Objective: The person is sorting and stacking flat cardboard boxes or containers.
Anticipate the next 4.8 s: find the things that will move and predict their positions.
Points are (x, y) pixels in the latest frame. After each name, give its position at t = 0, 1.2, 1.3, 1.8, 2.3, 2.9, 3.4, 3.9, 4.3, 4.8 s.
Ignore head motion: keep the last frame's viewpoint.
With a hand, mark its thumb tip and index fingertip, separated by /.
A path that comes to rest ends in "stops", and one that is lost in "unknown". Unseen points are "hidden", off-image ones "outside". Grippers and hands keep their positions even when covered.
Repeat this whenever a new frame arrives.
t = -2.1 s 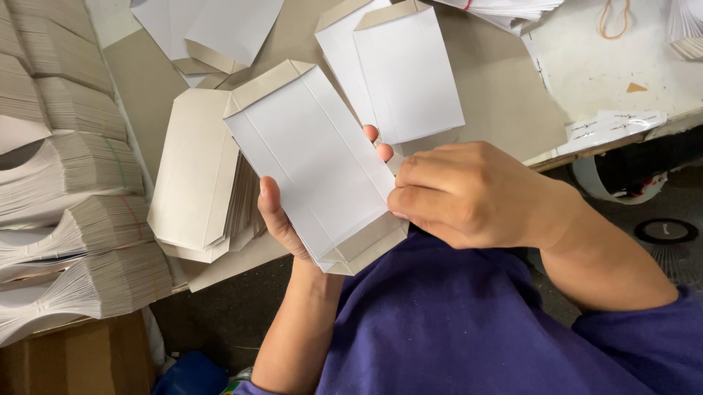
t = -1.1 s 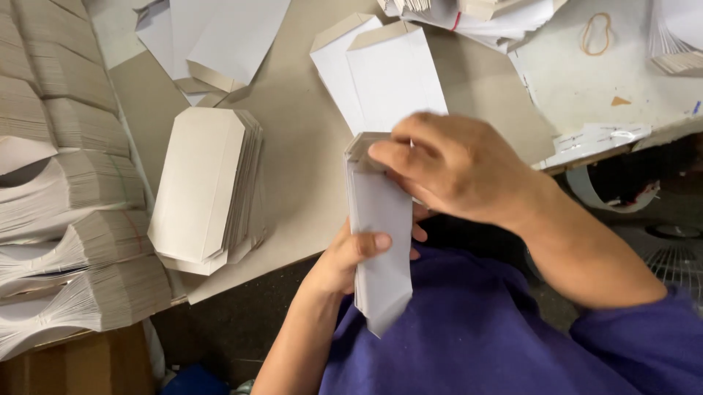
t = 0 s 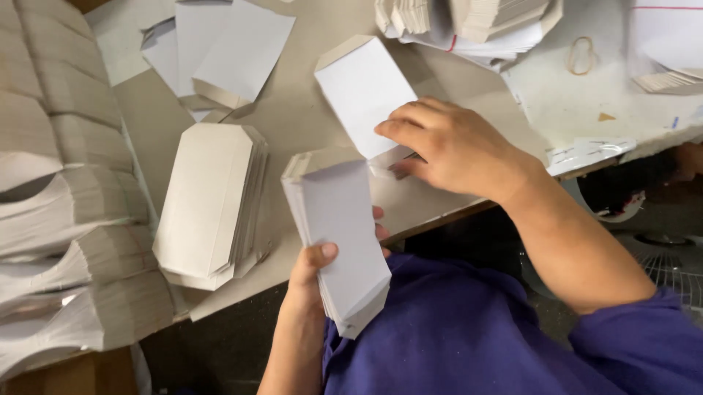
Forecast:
stack of flat white cardboard boxes: (338, 239) (338, 222) (370, 245) (328, 231) (350, 239) (372, 245) (336, 229) (331, 236) (374, 253) (319, 233)
flat white cardboard box: (343, 239) (344, 221) (375, 246) (351, 153) (382, 101) (382, 106) (382, 106) hidden hidden hidden
flat white cardboard box: hidden hidden hidden (333, 229) (356, 241) (382, 242) (342, 224) (410, 108) (393, 108) (393, 108)
flat white cardboard box: hidden hidden hidden hidden hidden hidden hidden (340, 237) (381, 254) (362, 172)
left hand: (333, 247)/(365, 198) (316, 235)/(367, 184) (358, 253)/(398, 212) (302, 226)/(344, 189) (347, 256)/(371, 195) (362, 261)/(397, 212) (326, 235)/(363, 189) (317, 245)/(356, 197) (356, 261)/(395, 213) (307, 239)/(341, 190)
right hand: (397, 166)/(385, 133) (407, 285)/(391, 272) (387, 201)/(386, 180) (414, 215)/(399, 205) (408, 173)/(393, 148) (393, 173)/(399, 157) (417, 284)/(402, 273) (425, 180)/(409, 176) (394, 200)/(394, 186) (421, 235)/(400, 229)

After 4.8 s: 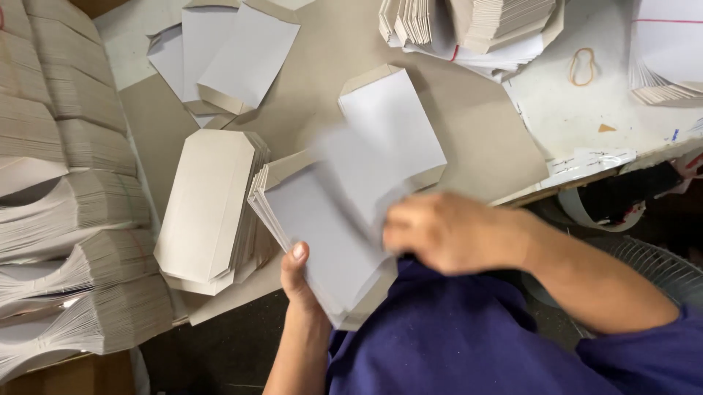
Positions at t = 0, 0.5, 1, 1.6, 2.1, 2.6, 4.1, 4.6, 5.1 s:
stack of flat white cardboard boxes: (319, 241) (339, 261) (362, 252) (328, 240) (378, 261) (378, 252) (332, 266) (343, 230) (348, 250)
flat white cardboard box: (360, 181) (381, 129) (397, 128) (397, 128) hidden hidden hidden hidden hidden
flat white cardboard box: (322, 241) (345, 261) (369, 249) (370, 179) (366, 142) (366, 142) hidden hidden hidden
flat white cardboard box: hidden hidden hidden hidden hidden hidden (339, 267) (390, 207) (378, 131)
left hand: (307, 247)/(340, 199) (320, 269)/(360, 215) (354, 267)/(390, 220) (321, 247)/(349, 205) (365, 286)/(395, 230) (378, 264)/(404, 213) (311, 272)/(352, 214) (341, 256)/(370, 220) (337, 262)/(367, 199)
right hand: (419, 242)/(398, 236) (407, 196)/(396, 171) (400, 248)/(393, 235) (420, 261)/(402, 254) (428, 167)/(424, 144) (402, 174)/(370, 156) (433, 235)/(410, 219) (414, 306)/(384, 275) (416, 204)/(414, 194)

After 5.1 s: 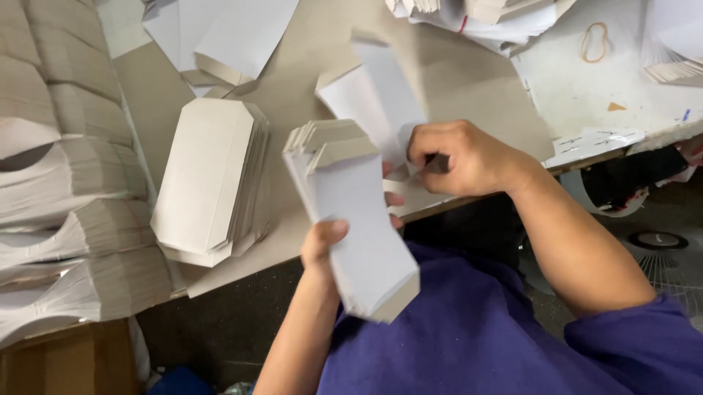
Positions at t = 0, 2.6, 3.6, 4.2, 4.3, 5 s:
stack of flat white cardboard boxes: (351, 219) (389, 176) (396, 135) (393, 128) (395, 129) (402, 155)
left hand: (340, 230)/(374, 169) (394, 233)/(339, 119) (355, 177)/(302, 104) (324, 165)/(295, 110) (345, 181)/(296, 112) (315, 164)/(302, 125)

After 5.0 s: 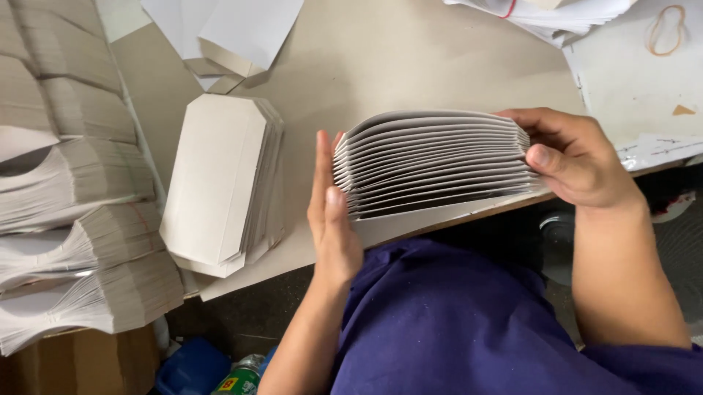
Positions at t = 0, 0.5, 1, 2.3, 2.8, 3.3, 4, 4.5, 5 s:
stack of flat white cardboard boxes: (434, 170) (430, 156) (431, 185) (477, 257) (479, 164) (483, 169) (467, 191) (451, 183) (310, 25)
loose fanned pile of flat boxes: (225, 33) (225, 33) (225, 33) (225, 33) (225, 33) outside outside stops
left hand: (334, 190)/(320, 133) (333, 198)/(320, 139) (340, 209)/(300, 139) (420, 228)/(453, 232) (335, 74)/(264, 11) (266, 4)/outside (396, 219)/(404, 149) (383, 190)/(362, 184) (215, 194)/(189, 200)
right hand: (532, 151)/(503, 124) (502, 141)/(506, 104) (502, 184)/(493, 156) (557, 155)/(496, 191) (557, 144)/(558, 139) (569, 147)/(568, 143) (517, 180)/(547, 124) (534, 171)/(530, 140) outside

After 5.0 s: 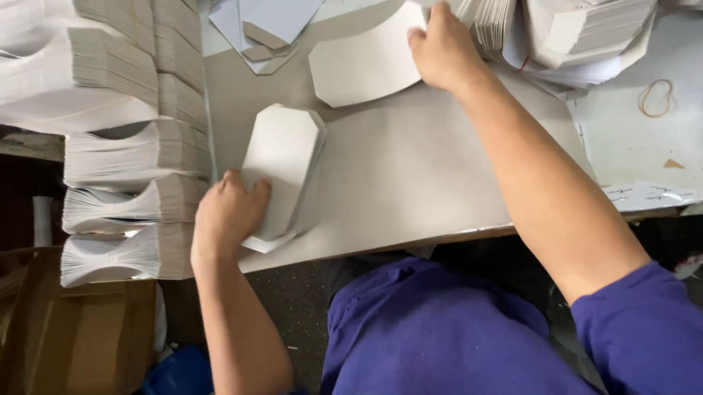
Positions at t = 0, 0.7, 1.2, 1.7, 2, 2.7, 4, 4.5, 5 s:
stack of flat white cardboard boxes: (368, 60) (382, 49) (382, 49) (382, 49) (382, 49) (382, 49) hidden (371, 62) (438, 156)
stack of flat beige cardboard boxes: (277, 173) (315, 177) (472, 177) (459, 153) (452, 169) (466, 170) (383, 45) (375, 45) hidden
left hand: (262, 180)/(236, 184) (307, 190)/(276, 174) (418, 217)/(425, 147) (400, 210)/(355, 121) (395, 202)/(356, 120) (410, 208)/(360, 133) (322, 24)/(310, 64) (345, 49)/(341, 58) (382, 191)/(388, 133)
right hand: (416, 23)/(427, 6) (432, 117)/(441, 82) (485, 208)/(502, 132) (494, 208)/(527, 114) (494, 203)/(500, 139) (498, 200)/(515, 122) (427, 7)/(445, 16) (406, 25)/(436, 2) (493, 164)/(489, 69)

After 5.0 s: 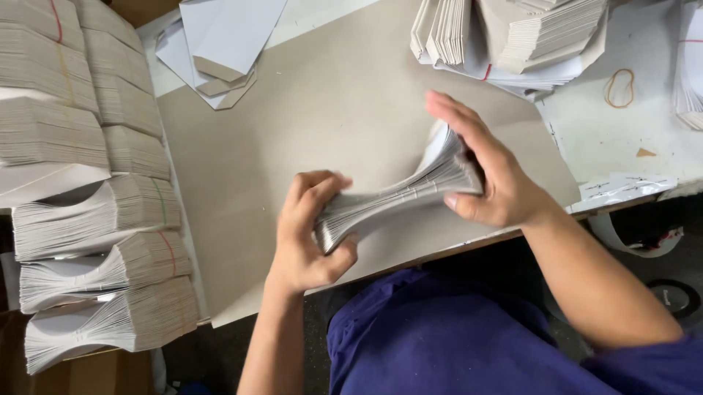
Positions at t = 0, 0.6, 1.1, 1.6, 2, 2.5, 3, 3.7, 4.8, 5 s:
stack of flat white cardboard boxes: (398, 197) (403, 203) (432, 191) outside outside outside (624, 166) (465, 172) (577, 250) (569, 257)
tan rubber band: (619, 88) (619, 88) (619, 88) (619, 88) (619, 88) (619, 88) (619, 88) (611, 114) (541, 167) (533, 167)
left hand: (347, 240)/(342, 181) (359, 238)/(294, 181) (340, 206)/(326, 191) (453, 210)/(426, 153) (454, 207)/(441, 177) (459, 203)/(444, 180) (567, 213)/(544, 198) (409, 190)/(383, 184) (446, 240)/(503, 210) (450, 242)/(496, 208)
right hand: (455, 199)/(433, 108) (450, 207)/(451, 136) (490, 155)/(464, 148) outside outside outside (550, 245)/(604, 232) (616, 112)/(631, 113) (582, 175)/(573, 161) (562, 185)/(560, 163)

